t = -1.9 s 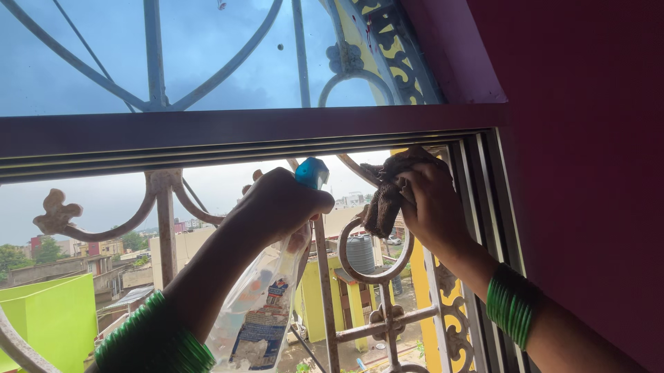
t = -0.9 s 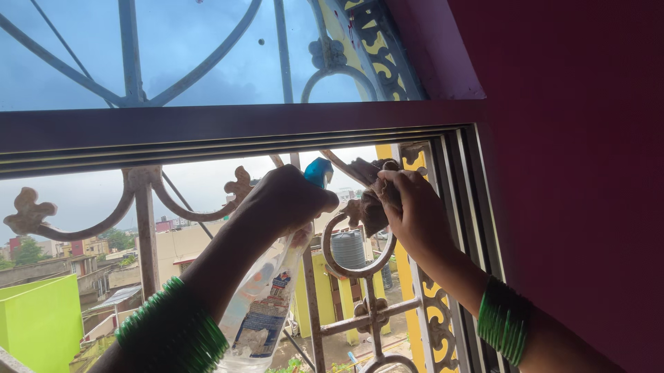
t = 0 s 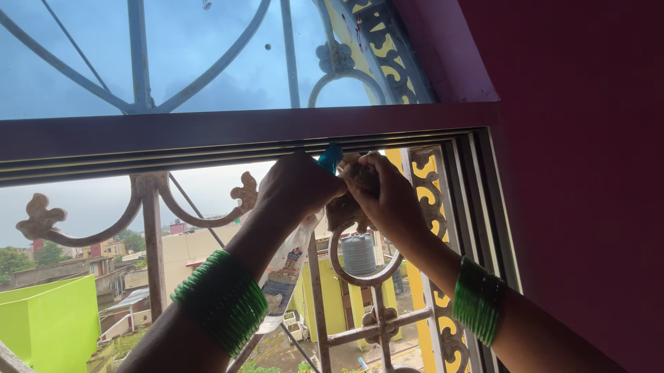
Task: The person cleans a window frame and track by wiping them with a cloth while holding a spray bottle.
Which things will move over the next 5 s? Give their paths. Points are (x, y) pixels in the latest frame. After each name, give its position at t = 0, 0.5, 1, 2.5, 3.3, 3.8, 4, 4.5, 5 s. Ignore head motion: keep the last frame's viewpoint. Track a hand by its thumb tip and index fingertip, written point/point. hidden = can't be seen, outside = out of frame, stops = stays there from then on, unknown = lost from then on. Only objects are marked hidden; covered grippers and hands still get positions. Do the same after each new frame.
clear spray bottle with blue nozzle: (293, 254) (287, 272) (299, 265) (293, 283) (292, 287) (285, 287) (290, 285) (290, 280) (294, 280)
brown cleaning cloth: (353, 192) (358, 201) (380, 185) (365, 243) (386, 254) (335, 262) (344, 258) (358, 276) (346, 228)
left hand: (341, 193)/(311, 174) (328, 204)/(316, 211) (330, 201)/(324, 210) (326, 226)/(321, 229) (329, 230)/(322, 234) (323, 220)/(320, 234) (328, 205)/(321, 232) (331, 204)/(321, 228) (327, 197)/(325, 214)
right hand: (346, 186)/(361, 165) (361, 198)/(367, 175) (391, 196)/(395, 168) (362, 254)/(366, 244) (396, 269)/(362, 262) (339, 259)/(338, 237) (357, 247)/(359, 227) (357, 298)/(341, 271) (338, 249)/(326, 217)

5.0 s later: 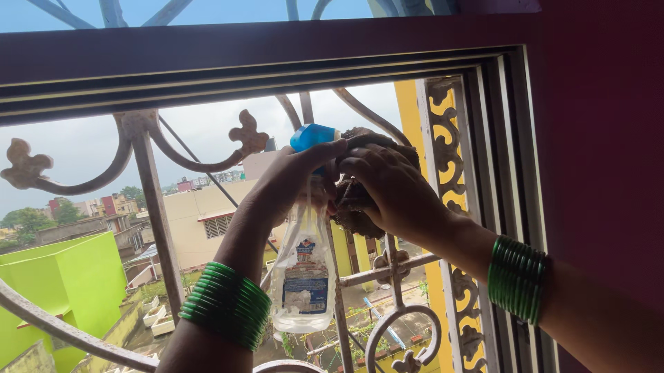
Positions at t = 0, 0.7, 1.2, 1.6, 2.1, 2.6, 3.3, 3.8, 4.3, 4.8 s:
brown cleaning cloth: (361, 181) (372, 173) (369, 172) (432, 135) (377, 172) (368, 182) (358, 171) (355, 201) (405, 173) (370, 229)
left hand: (339, 145)/(338, 166) (353, 162)/(340, 180) (355, 163)/(339, 184) (360, 169)/(341, 186) (350, 169)/(338, 182) (349, 165)/(342, 181) (339, 155)/(332, 179) (336, 157)/(330, 165) (352, 166)/(341, 184) (346, 167)/(339, 181)
right hand: (352, 204)/(338, 168) (374, 180)/(376, 150) (369, 165)/(370, 135) (434, 140)/(444, 108) (382, 175)/(382, 134) (363, 176)/(354, 146) (358, 175)/(354, 136) (351, 234)/(339, 197) (417, 188)/(402, 170) (383, 248)/(376, 210)

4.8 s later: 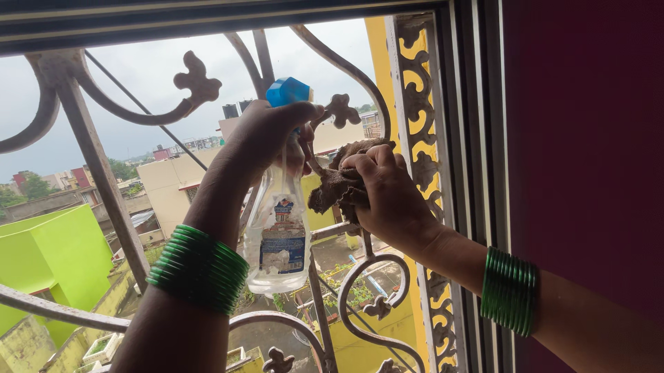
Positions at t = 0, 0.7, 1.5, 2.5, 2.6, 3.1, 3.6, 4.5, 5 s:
clear spray bottle with blue nozzle: (281, 199) (279, 208) (265, 220) (282, 243) (280, 244) (282, 251) (283, 273) (284, 261) (280, 265)
brown cleaning cloth: (344, 182) (335, 160) (352, 187) (354, 205) (360, 212) (359, 177) (378, 182) (361, 189) (359, 177)
left hand: (315, 114)/(309, 132) (314, 121)/(302, 147) (323, 146)/(305, 162) (325, 169)/(306, 187) (322, 172)/(301, 192) (332, 179)/(310, 197) (341, 210)/(319, 215) (333, 194)/(313, 203) (330, 196)/(312, 206)
right hand: (359, 202)/(350, 163) (347, 204)/(335, 163) (348, 202)/(365, 172) (355, 219)/(372, 197) (359, 227)/(371, 204) (349, 191)/(371, 164) (379, 187)/(375, 163) (352, 198)/(369, 173) (355, 196)/(366, 171)

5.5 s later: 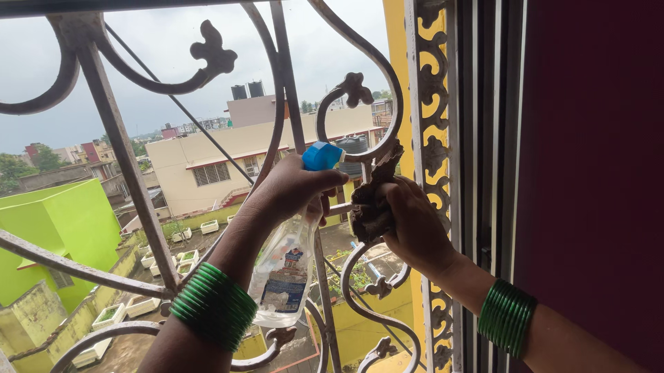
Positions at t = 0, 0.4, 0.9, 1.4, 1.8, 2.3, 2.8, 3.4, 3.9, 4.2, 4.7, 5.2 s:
clear spray bottle with blue nozzle: (292, 246) (292, 247) (291, 245) (286, 244) (281, 248) (295, 249) (285, 250) (279, 259) (287, 261) (288, 262) (285, 260) (287, 256)
brown cleaning cloth: (375, 202) (366, 176) (374, 245) (338, 206) (349, 233) (335, 215) (350, 244) (369, 205) (365, 201) (372, 211) (377, 204) (376, 181)
left hand: (343, 180)/(326, 186) (346, 177)/(330, 192) (343, 177)/(325, 191) (340, 174)/(324, 191) (339, 175)/(315, 198) (348, 181)/(325, 198) (342, 181)/(321, 194) (340, 194)/(320, 205) (342, 197)/(320, 207) (344, 197)/(321, 208) (339, 187)/(317, 200) (340, 187)/(322, 199)
right hand: (382, 219)/(383, 186) (371, 212)/(369, 171) (385, 261)/(370, 232) (337, 234)/(325, 198) (369, 259)/(338, 213) (323, 237)/(320, 201) (360, 268)/(336, 237) (374, 214)/(372, 183) (369, 208)/(372, 188) (379, 224)/(379, 201) (391, 204)/(382, 188) (368, 182)/(378, 163)

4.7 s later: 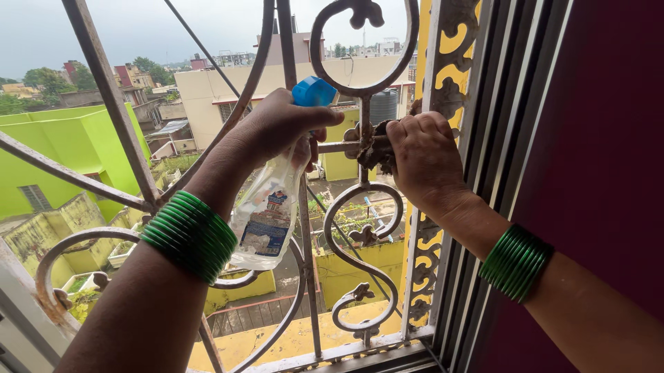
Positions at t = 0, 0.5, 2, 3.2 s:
brown cleaning cloth: (382, 145) (385, 119) (379, 144) (361, 124)
right hand: (397, 146)/(390, 127) (376, 119)/(390, 99) (392, 149)/(382, 127) (365, 143)/(372, 108)

